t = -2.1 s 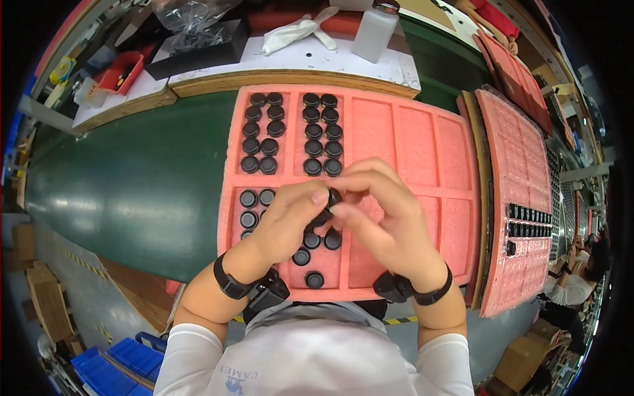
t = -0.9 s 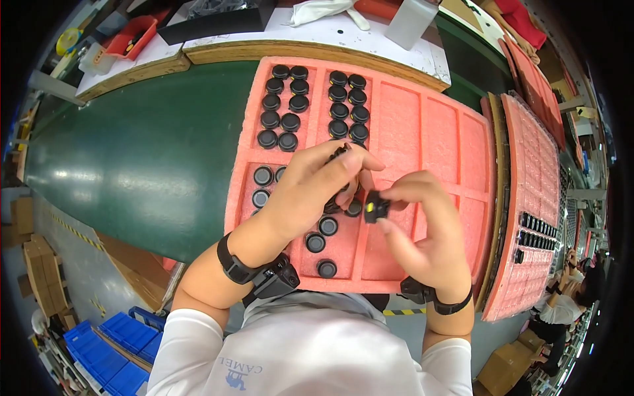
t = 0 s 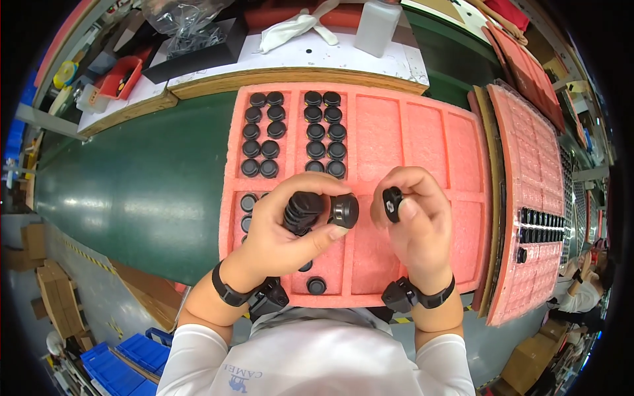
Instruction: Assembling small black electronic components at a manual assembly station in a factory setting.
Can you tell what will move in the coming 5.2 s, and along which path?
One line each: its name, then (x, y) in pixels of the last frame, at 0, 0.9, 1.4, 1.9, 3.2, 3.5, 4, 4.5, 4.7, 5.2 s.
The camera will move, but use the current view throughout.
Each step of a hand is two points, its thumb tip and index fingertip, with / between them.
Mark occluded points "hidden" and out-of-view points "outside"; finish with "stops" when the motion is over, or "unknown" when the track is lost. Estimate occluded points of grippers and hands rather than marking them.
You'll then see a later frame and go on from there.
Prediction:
stack of black oval caps: (302, 212) (312, 237) (313, 238) (311, 216) (329, 229) (329, 234) (316, 231) (314, 200) (289, 192) (272, 176)
round black base: (344, 211) (354, 231) (354, 230) (348, 213) (527, 257) stops
black oval logo cap: (392, 204) (376, 225) (371, 227) (362, 212) (528, 254) stops
round black base: (314, 245) (314, 245) (314, 245) (314, 245) (314, 245) (314, 245) (314, 245) (314, 245) (314, 245) (319, 229)
black oval logo cap: hidden hidden hidden hidden hidden hidden (321, 214) (380, 215) (347, 239) (329, 227)
left hand: (342, 232)/(343, 193) (345, 247)/(349, 208) (343, 245)/(348, 211) (342, 230)/(343, 192) (319, 220)/(344, 227) (330, 225)/(340, 238) (296, 201)/(331, 222) (295, 155)/(328, 187) (299, 161)/(319, 175) (298, 170)/(311, 175)
right hand: (401, 203)/(382, 182) (382, 220)/(380, 193) (379, 223)/(380, 186) (356, 228)/(365, 197) (527, 262)/(534, 250) (467, 294)/(474, 269) (327, 230)/(319, 202) (378, 227)/(375, 201) (353, 250)/(347, 231) (331, 243)/(328, 221)

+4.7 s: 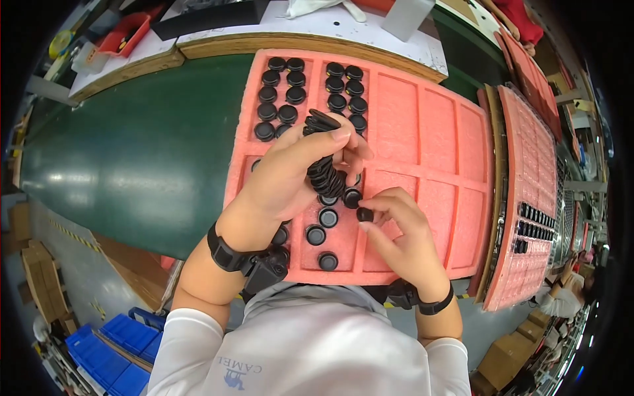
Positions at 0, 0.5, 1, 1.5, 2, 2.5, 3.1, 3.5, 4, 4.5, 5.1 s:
stack of black oval caps: (323, 156) (305, 138) (329, 166) (327, 181) (335, 197) (336, 203) (335, 210) (332, 198) (334, 179) (338, 178) (338, 177)
round black base: (328, 217) (343, 200) (375, 177) (375, 183) (379, 187) (382, 192) (382, 197) (378, 189) (416, 203) (536, 258) (527, 249)
black oval logo cap: (366, 214) (354, 199) (402, 176) (417, 186) (399, 181) (399, 187) (400, 197) (392, 189) (427, 206) (538, 257) (529, 248)
left hand: (339, 126)/(355, 142) (337, 134)/(346, 142) (371, 191)/(378, 158) (374, 204)/(377, 166) (371, 207)/(380, 164) (374, 214)/(383, 168) (373, 218)/(385, 173) (371, 212)/(379, 166) (366, 190)/(366, 156) (364, 190)/(367, 163) (366, 187)/(366, 163)
right hand: (370, 226)/(367, 206) (354, 216)/(354, 193) (399, 186)/(403, 160) (436, 182)/(420, 155) (413, 184)/(412, 165) (400, 192)/(401, 170) (432, 198)/(414, 167) (385, 207)/(396, 171) (424, 222)/(444, 196) (537, 263)/(542, 258) (527, 251)/(534, 245)

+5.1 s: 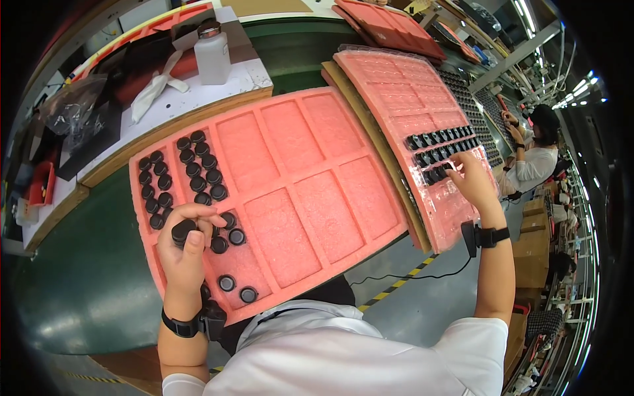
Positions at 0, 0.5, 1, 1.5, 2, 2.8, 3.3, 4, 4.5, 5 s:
stack of black oval caps: (184, 234) (205, 250) (197, 247) (170, 222) (169, 217) hidden hidden hidden hidden hidden
left hand: (196, 231)/(209, 210) (183, 249)/(223, 246) (172, 237)/(218, 239) (147, 197)/(175, 225) (139, 189)/(169, 218) (369, 198)/(339, 172) (407, 199)/(421, 192) (407, 197)/(418, 190) (406, 198)/(413, 192) (331, 181)/(335, 170)
right hand: (451, 170)/(454, 160) (258, 260)/(243, 233) (220, 251)/(210, 229) (203, 213)/(204, 197) (204, 212)/(204, 198) (207, 204)/(208, 191) (204, 178)/(205, 166) (215, 166)/(214, 157) (219, 162)/(217, 154) (213, 174)/(211, 164)

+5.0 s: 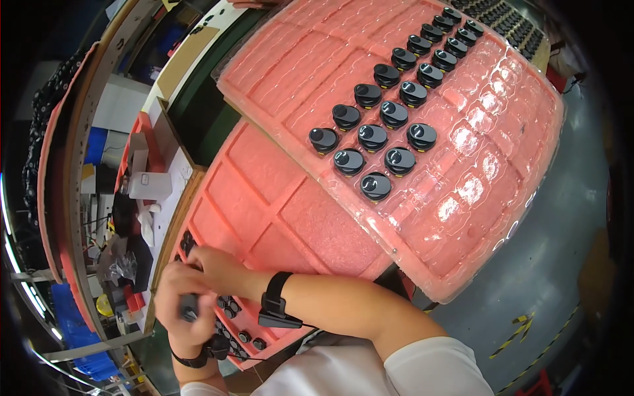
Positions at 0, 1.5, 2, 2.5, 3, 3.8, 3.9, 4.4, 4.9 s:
round black base: (375, 187) (375, 187) (377, 188) (278, 243) (157, 329) (168, 309) (168, 309) (168, 304) (182, 299)
black oval logo cap: (375, 184) (375, 184) (378, 189) (274, 255) (159, 331) (169, 309) (169, 309) (169, 303) (183, 299)
left hand: (210, 292)/(203, 286) (323, 242)/(331, 210) (358, 212)/(365, 178) (279, 263)/(266, 240) (152, 328)/(156, 308) (158, 309)/(167, 292) (157, 310)/(165, 292) (163, 305)/(167, 289) (176, 296)/(183, 285)
right hand: (191, 277)/(192, 265) (207, 289)/(202, 278) (204, 293)/(205, 278) (223, 266)/(217, 257) (173, 289)/(167, 280) (185, 313)/(160, 303) (186, 314)/(162, 301) (179, 306)/(159, 294) (183, 293)/(174, 289)

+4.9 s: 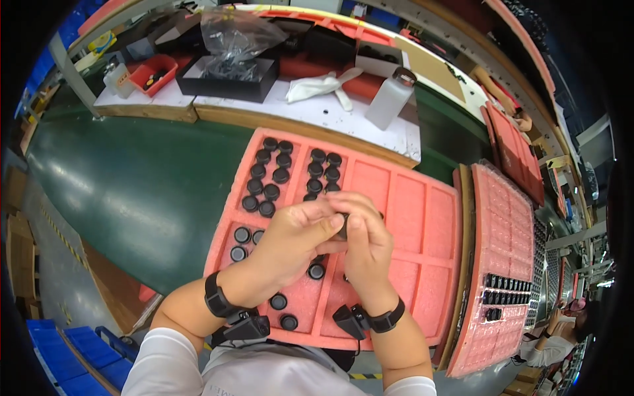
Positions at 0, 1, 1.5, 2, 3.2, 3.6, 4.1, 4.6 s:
round black base: (343, 226) (339, 219) (341, 215) (341, 214) (353, 217) (348, 211) (343, 217) (347, 225)
black oval logo cap: (344, 227) (340, 220) (343, 217) (344, 215) (356, 220) (348, 218) (343, 219) (348, 228)
left hand: (339, 212)/(353, 214) (337, 210)/(352, 205) (335, 206)/(349, 198) (333, 205)/(350, 198) (334, 213)/(349, 198) (339, 228)/(345, 192) (337, 233)/(347, 201) (334, 236)/(348, 211)
right hand: (346, 221)/(336, 200) (343, 219)/(337, 190) (326, 232)/(334, 183) (327, 229)/(336, 181) (346, 232)/(349, 184) (350, 234)/(360, 200) (352, 231)/(359, 210) (357, 225)/(347, 186)

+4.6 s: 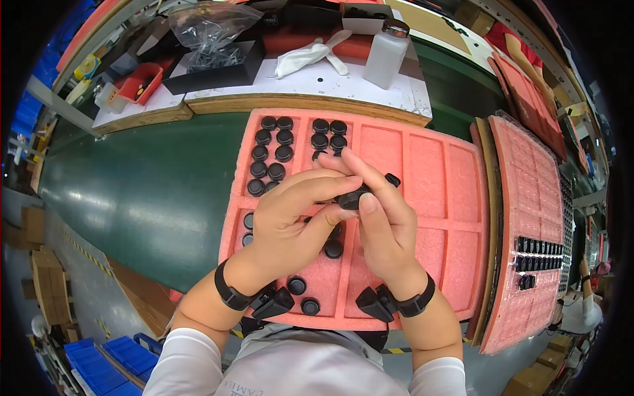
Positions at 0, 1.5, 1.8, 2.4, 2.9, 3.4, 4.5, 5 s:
round black base: (351, 197) (341, 177) (336, 172) (346, 172) (338, 173) (339, 174) (340, 179) (328, 169)
black oval logo cap: (353, 200) (344, 180) (337, 176) (357, 175) (379, 173) (352, 176) (353, 180) (334, 168)
left hand: (341, 211)/(350, 181) (333, 180)/(340, 156) (319, 164)/(330, 158) (336, 182)/(335, 157) (321, 172)/(344, 157) (336, 185)/(338, 153) (339, 195)/(342, 160) (316, 178)/(319, 152)
right hand: (362, 196)/(344, 154) (359, 188)/(356, 173) (345, 192)/(353, 177) (357, 186)/(361, 164) (399, 165)/(370, 152) (373, 176)/(365, 154) (372, 178)/(365, 161) (341, 187)/(349, 165)

